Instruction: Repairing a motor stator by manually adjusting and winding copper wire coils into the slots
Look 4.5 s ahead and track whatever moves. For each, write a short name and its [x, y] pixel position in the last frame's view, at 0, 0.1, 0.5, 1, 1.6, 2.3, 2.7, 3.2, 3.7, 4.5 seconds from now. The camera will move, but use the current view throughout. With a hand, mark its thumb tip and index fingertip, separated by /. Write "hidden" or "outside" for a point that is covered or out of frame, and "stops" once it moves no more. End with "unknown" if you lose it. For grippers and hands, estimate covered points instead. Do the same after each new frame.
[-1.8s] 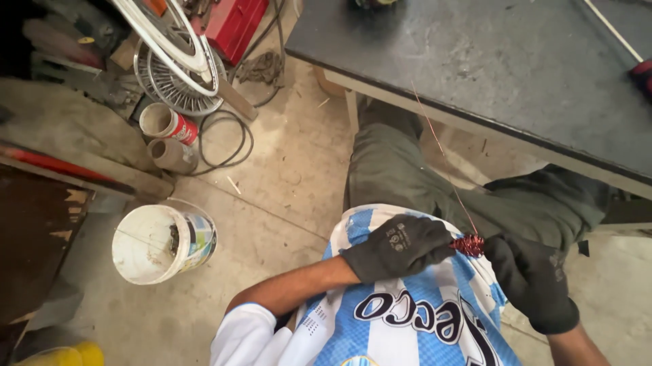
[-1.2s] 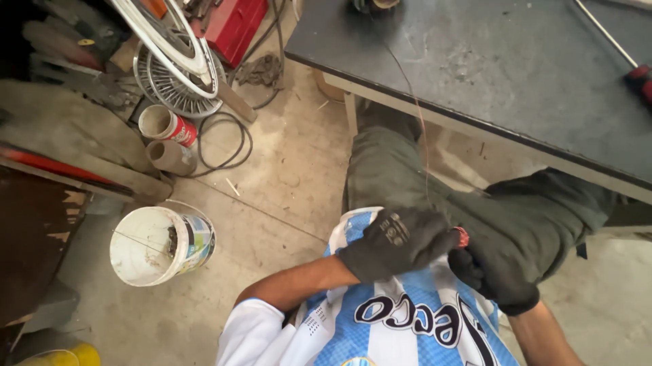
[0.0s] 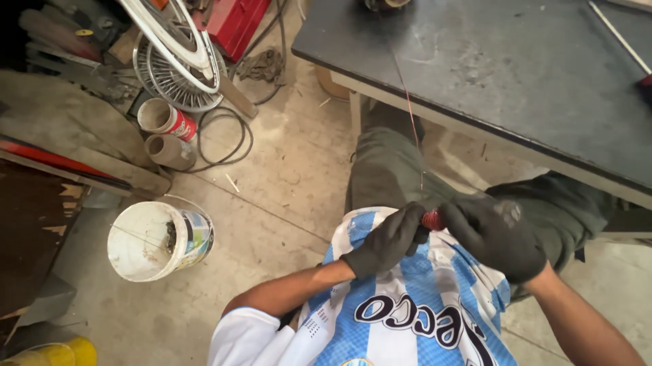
copper wire bundle: [432, 220] [427, 212] [406, 209] [390, 203] [374, 196] [364, 200] [373, 200] [404, 192] [391, 191] [406, 188]
left hand: [424, 211]/[420, 224] [418, 221]/[410, 209] [398, 215]/[401, 245] [379, 215]/[369, 213] [371, 221]/[364, 228] [382, 213]/[366, 231] [389, 222]/[360, 236] [382, 192]/[376, 196] [371, 186]/[382, 168] [377, 192]/[381, 184]
right hand: [433, 208]/[458, 231] [429, 190]/[447, 218] [418, 192]/[410, 165] [397, 205]/[398, 202] [381, 176]/[364, 173] [360, 181]/[354, 181] [372, 208]/[365, 184] [395, 203]/[406, 175] [395, 192]/[390, 180] [415, 197]/[404, 183]

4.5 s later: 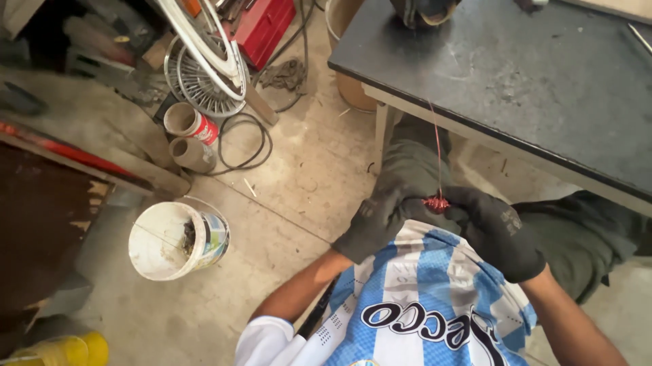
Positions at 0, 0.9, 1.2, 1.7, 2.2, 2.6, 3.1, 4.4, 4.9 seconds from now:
copper wire bundle: [437, 203] [474, 182] [460, 173] [428, 160] [423, 135] [439, 117] [428, 100] [449, 13] [526, 42]
left hand: [408, 205]/[412, 198] [466, 190]/[471, 169] [446, 168]/[449, 159] [415, 168]/[420, 170] [394, 146]/[412, 122] [422, 117]/[430, 119] [415, 114]/[419, 96] [433, 32]/[424, 27] [494, 56]/[502, 38]
right hand: [445, 213]/[435, 198] [493, 178]/[481, 208] [478, 182]/[451, 180] [447, 165]/[425, 144] [447, 142]/[437, 145] [474, 113]/[457, 108] [435, 94]/[421, 100] [434, 17]/[436, 4] [513, 40]/[520, 31]

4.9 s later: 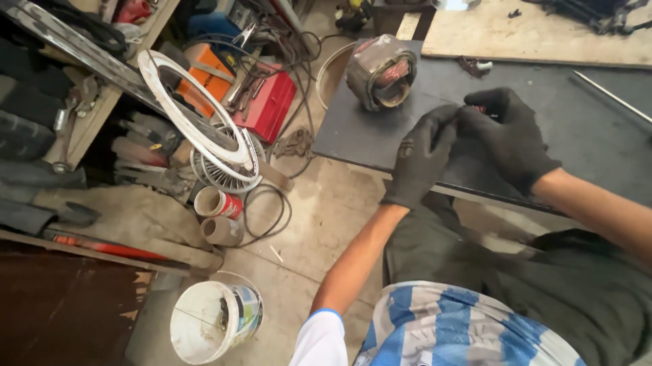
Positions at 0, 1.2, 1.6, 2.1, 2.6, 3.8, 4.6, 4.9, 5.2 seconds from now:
copper wire bundle: [478, 109] [450, 317] [440, 285] [434, 273] [427, 253] [419, 216] [413, 194] [404, 185] [399, 183]
left hand: [451, 126]/[456, 108] [435, 329]/[436, 329] [410, 300]/[421, 280] [416, 280]/[421, 272] [402, 261]/[409, 242] [392, 225]/[410, 214] [393, 203]/[395, 186] [391, 198]/[386, 193] [389, 196]/[385, 186]
right hand: [465, 109]/[470, 99] [458, 329]/[451, 295] [468, 291]/[460, 282] [470, 279]/[462, 280] [453, 254]/[438, 244] [461, 218]/[430, 203] [451, 194]/[409, 179] [429, 191]/[398, 177] [401, 185]/[399, 192]

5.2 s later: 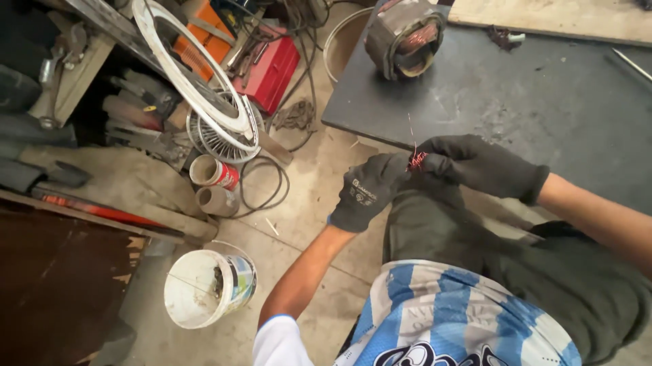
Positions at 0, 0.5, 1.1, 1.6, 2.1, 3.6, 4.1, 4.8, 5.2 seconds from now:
copper wire bundle: [418, 160] [417, 142] [429, 122] [446, 75] [491, 74] [504, 292] [434, 315] [442, 323] [424, 314]
left hand: [403, 172]/[401, 162] [401, 157]/[402, 141] [412, 139]/[416, 113] [435, 87]/[431, 69] [470, 85]/[477, 75] [480, 288]/[477, 298] [412, 327]/[406, 332] [430, 345]/[415, 331] [419, 338]/[406, 342]
right hand: [422, 160]/[418, 168] [423, 150]/[414, 136] [434, 130]/[437, 109] [465, 61]/[451, 67] [509, 71]/[499, 82] [497, 305]/[501, 279] [440, 324]/[428, 303] [465, 315]/[447, 314] [440, 309]/[421, 300]

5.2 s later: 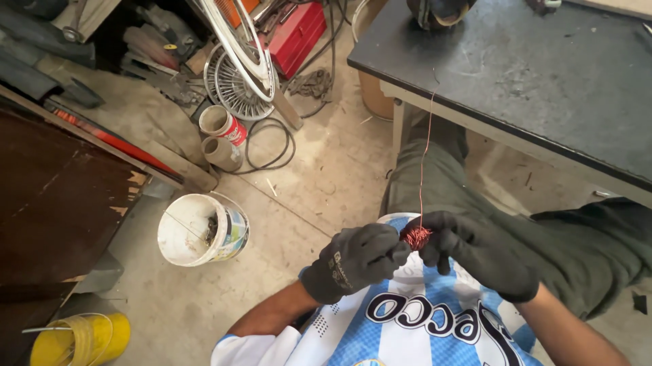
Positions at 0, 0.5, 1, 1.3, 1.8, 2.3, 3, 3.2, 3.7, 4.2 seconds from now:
copper wire bundle: [417, 237] [425, 221] [434, 219] [450, 219] [435, 235] [435, 251] [438, 248] [441, 247] [466, 256] [476, 243]
left hand: [408, 260]/[396, 258] [412, 226]/[411, 216] [411, 234]/[420, 221] [447, 257]/[443, 237] [426, 220]/[420, 221] [424, 251]/[411, 248] [422, 251]/[419, 240] [427, 253]/[424, 239] [450, 252]/[458, 235] [459, 227]/[442, 247]
right hand: [433, 231]/[416, 226] [440, 220]/[433, 209] [448, 224]/[439, 193] [444, 229]/[427, 211] [442, 241]/[431, 225] [451, 276]/[442, 240] [467, 259]/[446, 236] [469, 253]/[457, 272] [485, 274]/[482, 267] [504, 262]/[495, 260]

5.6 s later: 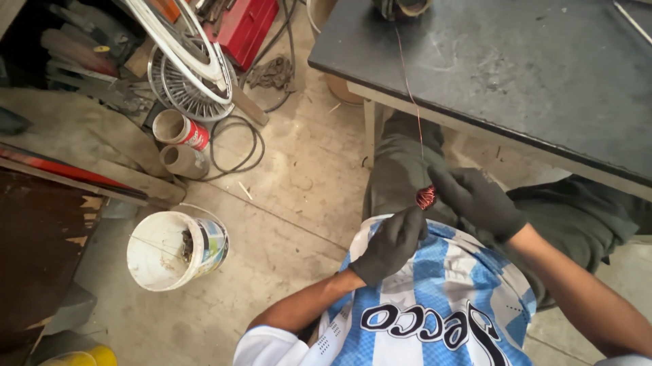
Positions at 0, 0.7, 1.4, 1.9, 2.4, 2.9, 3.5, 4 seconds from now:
copper wire bundle: [426, 197] [420, 185] [405, 166] [406, 151] [408, 143] [402, 124] [400, 101] [405, 50]
left hand: [426, 227]/[422, 228] [412, 202]/[395, 211] [388, 151]/[387, 173] [392, 124]/[392, 147] [412, 129]/[403, 147] [396, 136]/[390, 120] [381, 90]/[391, 120] [389, 46]/[390, 87]
right hand: [432, 171]/[447, 189] [431, 185]/[433, 183] [410, 186]/[423, 169] [417, 154]/[420, 184] [420, 149]/[430, 130] [419, 114]/[428, 120] [422, 91]/[421, 87] [424, 55]/[420, 35]

